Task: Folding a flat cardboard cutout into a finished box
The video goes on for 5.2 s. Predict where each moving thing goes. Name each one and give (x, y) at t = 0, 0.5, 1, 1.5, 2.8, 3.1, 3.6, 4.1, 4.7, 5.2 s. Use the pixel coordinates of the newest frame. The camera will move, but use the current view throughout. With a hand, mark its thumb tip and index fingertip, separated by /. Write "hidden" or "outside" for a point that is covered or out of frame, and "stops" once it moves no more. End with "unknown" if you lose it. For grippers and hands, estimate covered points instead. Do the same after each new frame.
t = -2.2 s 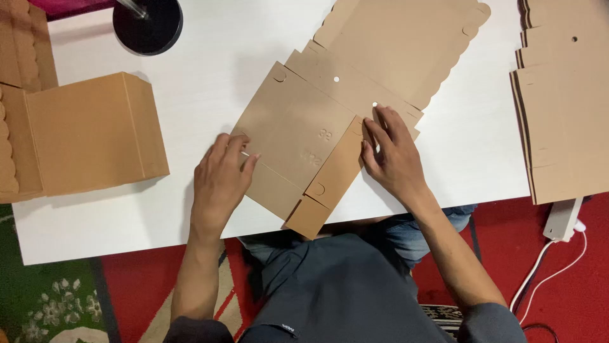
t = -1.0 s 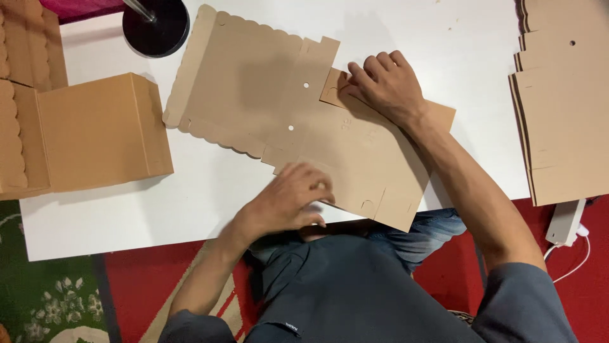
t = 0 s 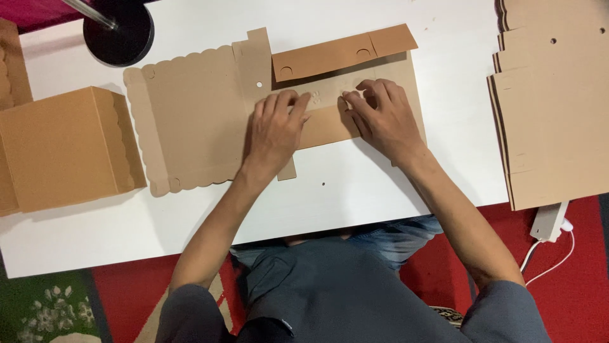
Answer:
left hand: (305, 114)/(308, 95) (378, 152)/(382, 132) (398, 158)/(385, 127) (387, 120)/(375, 120) (350, 136)/(359, 118) (356, 157)/(351, 128) (324, 162)/(312, 136) (336, 141)/(322, 134) (356, 129)/(369, 116) (358, 134)/(384, 105)
right hand: (350, 108)/(346, 96) (421, 136)/(429, 119) (437, 121)/(437, 106) (396, 132)/(405, 104) (367, 139)/(366, 113) (370, 138)/(368, 113) (328, 153)/(323, 129) (386, 142)/(391, 144) (362, 140)/(362, 116) (378, 134)/(378, 111)

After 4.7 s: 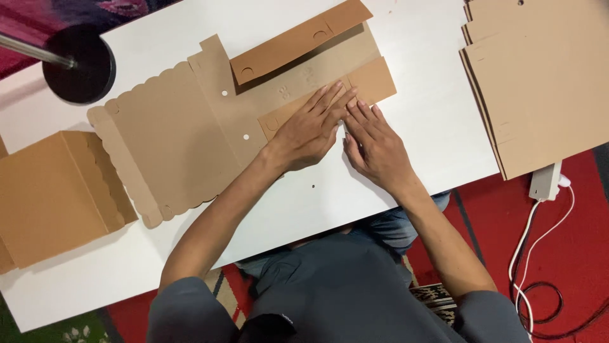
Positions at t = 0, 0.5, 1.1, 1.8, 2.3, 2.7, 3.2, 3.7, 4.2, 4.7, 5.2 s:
left hand: (337, 126)/(347, 111) (340, 131)/(360, 97) (339, 130)/(359, 98) (339, 119)/(357, 97) (317, 167)/(300, 138) (347, 156)/(322, 127) (341, 165)/(309, 134) (304, 179)/(275, 146) (359, 165)/(327, 125) (329, 178)/(299, 142) (300, 158)/(285, 136)
right hand: (345, 135)/(341, 112) (360, 127)/(356, 104) (374, 121)/(369, 98) (353, 131)/(346, 106) (349, 135)/(336, 115) (349, 135)/(337, 115) (349, 133)/(337, 113) (351, 132)/(337, 114) (350, 133)/(337, 112) (350, 131)/(338, 111) (318, 126)/(335, 109)

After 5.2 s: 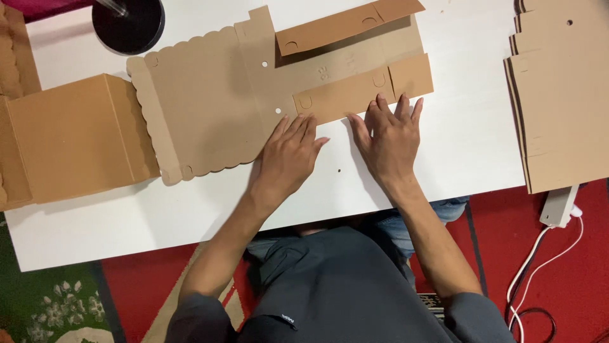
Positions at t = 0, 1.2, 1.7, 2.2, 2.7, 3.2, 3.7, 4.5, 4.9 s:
left hand: (329, 141)/(316, 119) (335, 113)/(327, 97) (318, 124)/(289, 100) (303, 130)/(273, 99) (352, 109)/(327, 75) (310, 123)/(286, 91) stops
right hand: (350, 114)/(369, 101) (365, 93)/(443, 54) (351, 92)/(427, 49) (354, 93)/(427, 49) (354, 93)/(424, 51) (334, 99)/(408, 52) (372, 95)/(459, 43) (315, 109)/(383, 52) (362, 91)/(455, 45)

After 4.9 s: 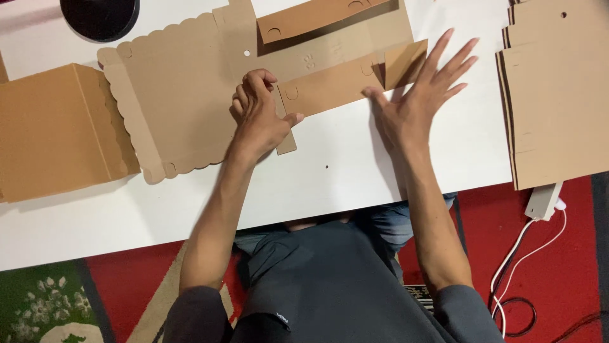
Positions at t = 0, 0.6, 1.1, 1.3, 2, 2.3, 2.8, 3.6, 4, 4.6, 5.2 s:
flat brown cardboard box cutout with scalloped lid: (264, 75) (264, 75) (263, 75) (263, 75) (264, 74) (265, 74) (255, 74) (257, 74) (243, 74) (268, 32) (279, 21)
left hand: (299, 121)/(274, 86) (299, 120)/(275, 87) (300, 121)/(274, 86) (300, 119)/(274, 87) (299, 120)/(272, 87) (300, 119)/(275, 87) (332, 102)/(293, 66) (299, 155)/(294, 121) (322, 147)/(320, 107) (329, 115)/(333, 76) (334, 101)/(336, 65)
right hand: (354, 85)/(450, 38) (352, 89)/(440, 43) (354, 84)/(436, 33) (330, 87)/(407, 41) (362, 81)/(447, 37) (369, 79)/(454, 35) (363, 82)/(437, 39) (378, 84)/(349, 73) (343, 104)/(329, 91) (357, 102)/(348, 67) (349, 97)/(341, 64)

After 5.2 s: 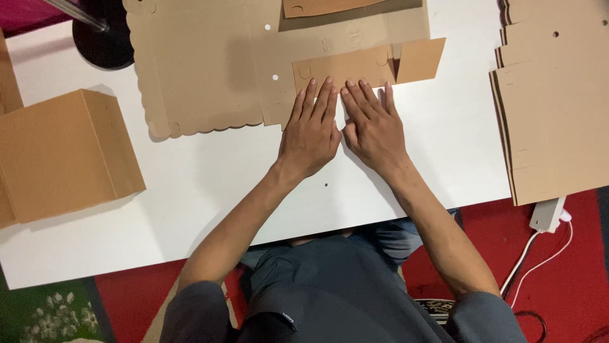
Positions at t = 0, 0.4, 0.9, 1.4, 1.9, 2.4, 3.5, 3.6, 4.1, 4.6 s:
left hand: (335, 123)/(336, 90) (336, 124)/(336, 90) (343, 121)/(342, 92) (378, 113)/(399, 79) (378, 114)/(398, 80) (304, 126)/(311, 99) (352, 130)/(356, 93) (360, 128)/(363, 90) (312, 133)/(312, 99) (338, 124)/(336, 88)
right hand: (350, 119)/(341, 89) (343, 117)/(339, 88) (401, 105)/(408, 77) (413, 105)/(416, 76) (399, 109)/(396, 81) (403, 104)/(399, 78) (361, 108)/(371, 81) (366, 107)/(371, 82) (338, 108)/(337, 86) (356, 110)/(353, 89)

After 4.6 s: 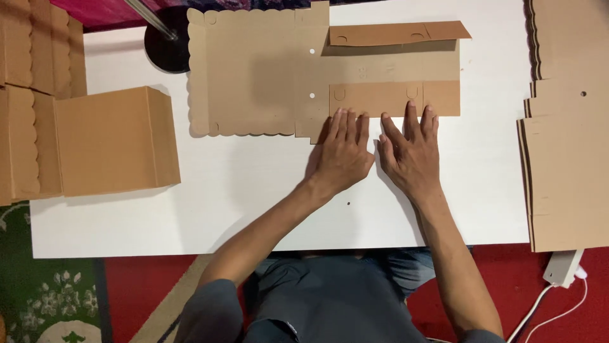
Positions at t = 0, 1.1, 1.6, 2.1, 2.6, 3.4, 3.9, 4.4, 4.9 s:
flat brown cardboard box cutout with scalloped lid: (322, 73) (318, 76) (324, 70) (321, 87) (307, 99) (307, 101) (311, 108) (311, 108) (319, 126)
left hand: (364, 147)/(367, 114) (343, 149)/(349, 117) (355, 157)/(361, 123) (338, 130)/(333, 106) (357, 139)/(353, 117) (356, 139)/(353, 118) (354, 143)/(356, 126) (355, 144)/(357, 128) (368, 167)/(370, 150)
right hand: (383, 136)/(383, 117) (392, 137)/(384, 116) (393, 141)/(386, 117) (401, 141)/(390, 121) (395, 146)/(384, 124) (373, 152)/(365, 127) (384, 142)/(387, 120) (375, 145)/(385, 120) (446, 140)/(457, 116)

